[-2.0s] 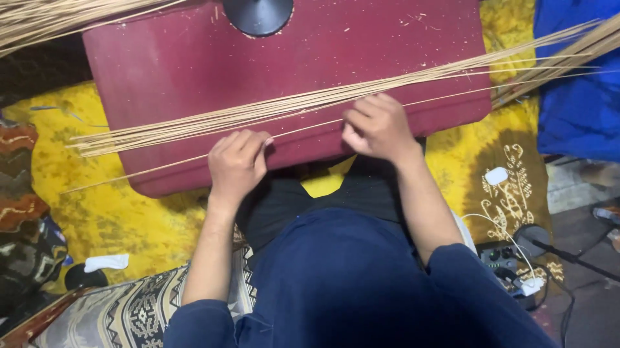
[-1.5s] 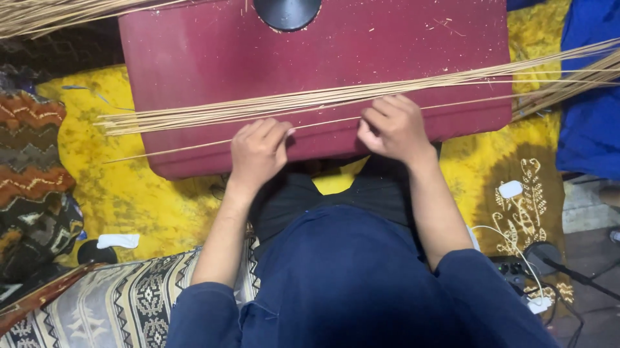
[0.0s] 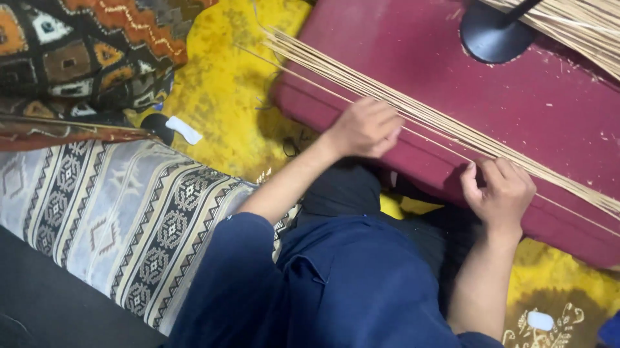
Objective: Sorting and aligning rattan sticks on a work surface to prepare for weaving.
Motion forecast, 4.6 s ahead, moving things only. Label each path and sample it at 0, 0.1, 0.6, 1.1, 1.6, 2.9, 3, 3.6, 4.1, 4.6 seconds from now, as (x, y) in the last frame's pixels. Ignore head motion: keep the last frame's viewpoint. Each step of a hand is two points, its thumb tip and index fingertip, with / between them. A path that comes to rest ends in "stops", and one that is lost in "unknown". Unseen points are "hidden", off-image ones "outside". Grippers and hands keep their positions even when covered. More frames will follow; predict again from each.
small bundle of rattan sticks: (475, 140) (475, 140) (466, 143) (472, 138) (477, 143) (482, 164) stops
left hand: (395, 122)/(396, 126) (393, 120)/(397, 122) (310, 71)/(325, 65) (321, 72)/(338, 49) (370, 87)/(377, 87) (521, 81)/(532, 74) (551, 69)/(567, 57) (548, 55)/(572, 38) (545, 58)/(571, 40) (546, 60)/(577, 36)
right hand: (477, 164)/(479, 165) (483, 164)/(486, 169) (517, 176)/(518, 176) (502, 165)/(518, 144) (515, 160)/(507, 155) (609, 67)/outside (602, 56)/(618, 40) outside outside outside

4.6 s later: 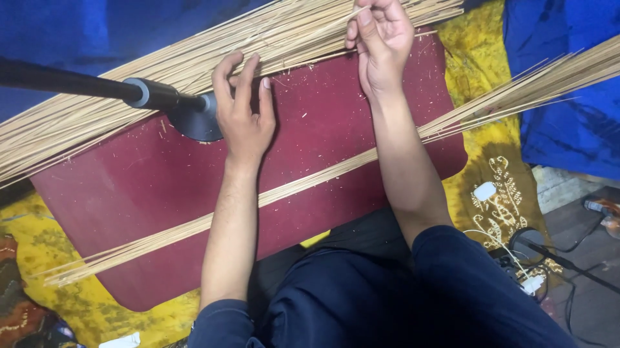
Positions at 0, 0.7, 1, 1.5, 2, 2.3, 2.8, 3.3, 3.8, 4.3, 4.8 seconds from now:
single rattan stick: hidden hidden (246, 61) outside outside outside outside (243, 117) (342, 112) (412, 166) (393, 211)
left hand: (264, 80)/(256, 55) (255, 78)/(249, 54) (250, 78)/(235, 55) (249, 92)/(227, 67) (289, 107)/(296, 91) (323, 120)/(310, 83) (298, 152)/(298, 142) (285, 259)/(294, 253) (268, 278)/(272, 272) (180, 306)/(191, 302) (209, 292)/(220, 284)
right hand: (360, 14)/(363, 2) outside outside outside (415, 8)/outside (314, 74)/(319, 69) (292, 134)/(302, 129) (295, 241)/(285, 232) (287, 257)/(277, 253) (382, 212)/(365, 202) (376, 214)/(363, 203)

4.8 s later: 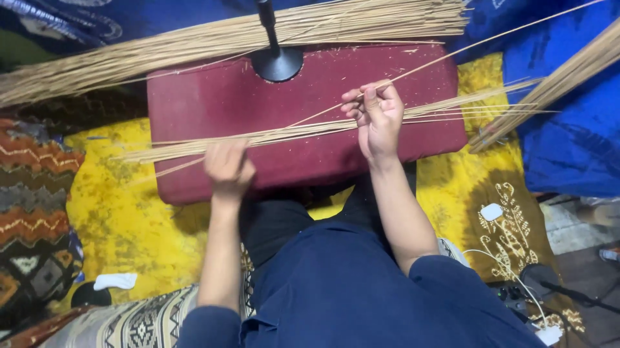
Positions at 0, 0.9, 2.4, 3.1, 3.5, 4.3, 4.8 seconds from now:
small bundle of rattan sticks: (337, 127) (337, 127) (323, 120) stops
single rattan stick: (386, 84) (324, 113) hidden hidden hidden hidden hidden
left hand: (240, 144)/(250, 140) (226, 141)/(235, 132) (218, 142)/(220, 131) (126, 131)/(96, 135) (117, 136)/(83, 140) (121, 141)/(112, 137) (118, 142)/(114, 137)
right hand: (374, 89)/(366, 89) (409, 92)/(407, 94) (345, 121)/(347, 107) (333, 124)/(329, 117) stops

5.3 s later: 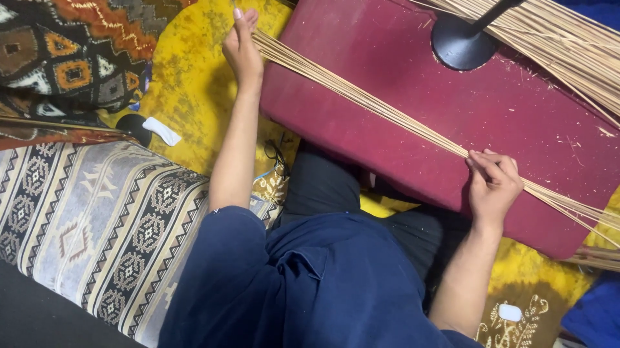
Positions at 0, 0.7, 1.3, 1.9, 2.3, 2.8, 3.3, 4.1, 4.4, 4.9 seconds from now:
small bundle of rattan sticks: (457, 150) (457, 149) (456, 146) (464, 148) (457, 146) (464, 157) (486, 165) stops
left hand: (236, 18)/(256, 12) (240, 22)/(271, 20) (273, 26)/(269, 19) (380, 117)/(388, 102) (372, 104)/(385, 105) (389, 124)/(398, 105) (490, 114)/(499, 105) (588, 74)/(600, 63) (587, 72)/(599, 62) (586, 65)/(593, 50)
right hand: (470, 160)/(472, 154) (462, 154)/(463, 147) (451, 149)/(450, 141) (453, 144)/(453, 140) (454, 144)/(452, 141) (489, 150)/(491, 143) outside outside outside outside

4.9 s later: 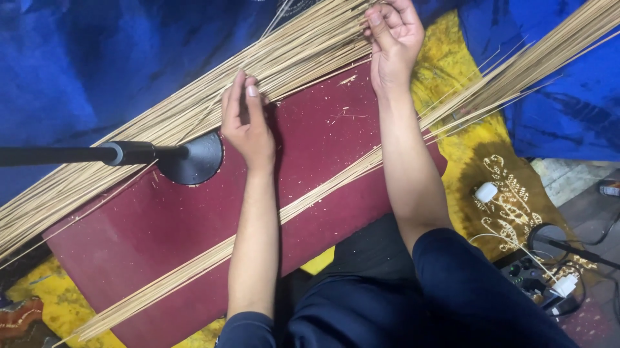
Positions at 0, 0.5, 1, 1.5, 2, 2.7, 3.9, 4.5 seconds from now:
right hand: (369, 16)/outside (360, 24)/outside (347, 40)/outside (347, 36)/outside (365, 18)/outside (392, 8)/outside (371, 17)/(375, 6) (386, 16)/(380, 4)

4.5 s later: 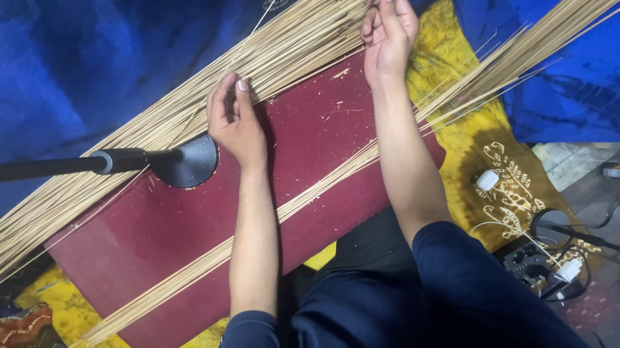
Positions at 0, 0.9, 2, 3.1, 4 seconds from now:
single rattan stick: hidden hidden (217, 85) (158, 18) outside
left hand: (242, 85)/(234, 74) (227, 90)/(229, 73) (220, 96)/(182, 90) (215, 98)/(138, 108) (289, 115)/(274, 80)
right hand: (385, 0)/outside (349, 6)/outside outside outside outside

